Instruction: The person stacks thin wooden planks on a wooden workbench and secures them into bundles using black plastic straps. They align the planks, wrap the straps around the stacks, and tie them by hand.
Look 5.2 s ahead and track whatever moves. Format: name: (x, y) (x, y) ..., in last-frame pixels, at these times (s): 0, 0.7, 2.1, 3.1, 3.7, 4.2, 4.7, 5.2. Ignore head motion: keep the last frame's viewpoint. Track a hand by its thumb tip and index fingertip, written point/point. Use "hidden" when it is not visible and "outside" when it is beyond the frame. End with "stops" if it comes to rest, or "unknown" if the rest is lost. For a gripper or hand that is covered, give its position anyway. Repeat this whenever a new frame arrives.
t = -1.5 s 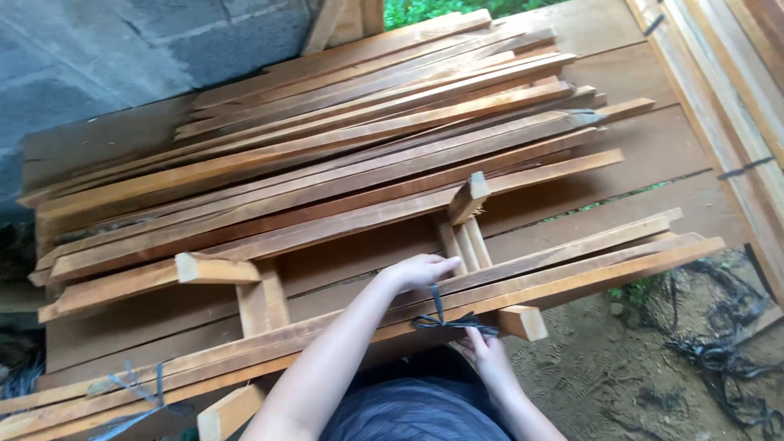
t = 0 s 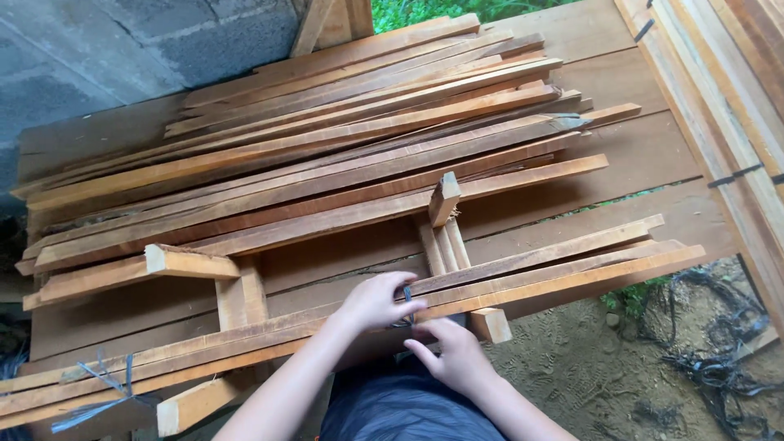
strapped bundle of thin wooden planks: (304, 334) (328, 332) (255, 339) (234, 358) (299, 345) (308, 343) (297, 333) (289, 319)
left hand: (425, 307)/(412, 278) (345, 339)/(358, 296) (99, 402)/(52, 436) (108, 392)/(156, 387) (207, 438)/(230, 428) (287, 329)/(321, 333) (292, 320)/(324, 335) (299, 333)/(321, 316)
right hand: (412, 346)/(417, 331) (386, 341)/(387, 288) (153, 368)/(179, 341) (122, 394)/(170, 360) (240, 314)/(260, 329) (324, 310)/(354, 306) (299, 298)/(341, 297) (284, 310)/(322, 285)

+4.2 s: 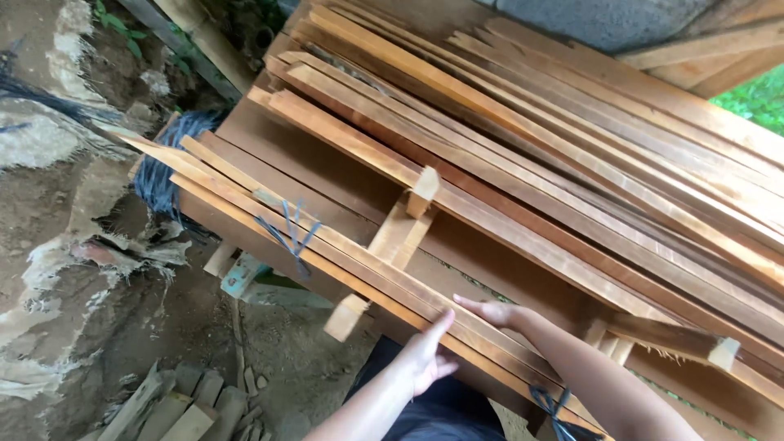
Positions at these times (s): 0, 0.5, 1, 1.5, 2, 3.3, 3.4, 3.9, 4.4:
strapped bundle of thin wooden planks: (443, 326) (453, 317) (454, 300) (459, 301) (459, 302) (483, 321) (492, 325) (511, 333) (500, 330)
left hand: (451, 309)/(448, 320) (461, 305)/(450, 325) (436, 306)/(450, 302) (478, 317)/(474, 331) (476, 283)/(472, 277) (617, 382)/(576, 343) (613, 369)/(580, 338) (618, 375)/(566, 346) (606, 363)/(609, 331)
right hand: (457, 299)/(466, 308) (461, 280)/(473, 298) (448, 283)/(479, 282) (469, 309)/(509, 282) (497, 287)/(504, 293) (596, 403)/(552, 384) (603, 406)/(564, 383) (618, 418)/(571, 384) (605, 409)/(568, 375)

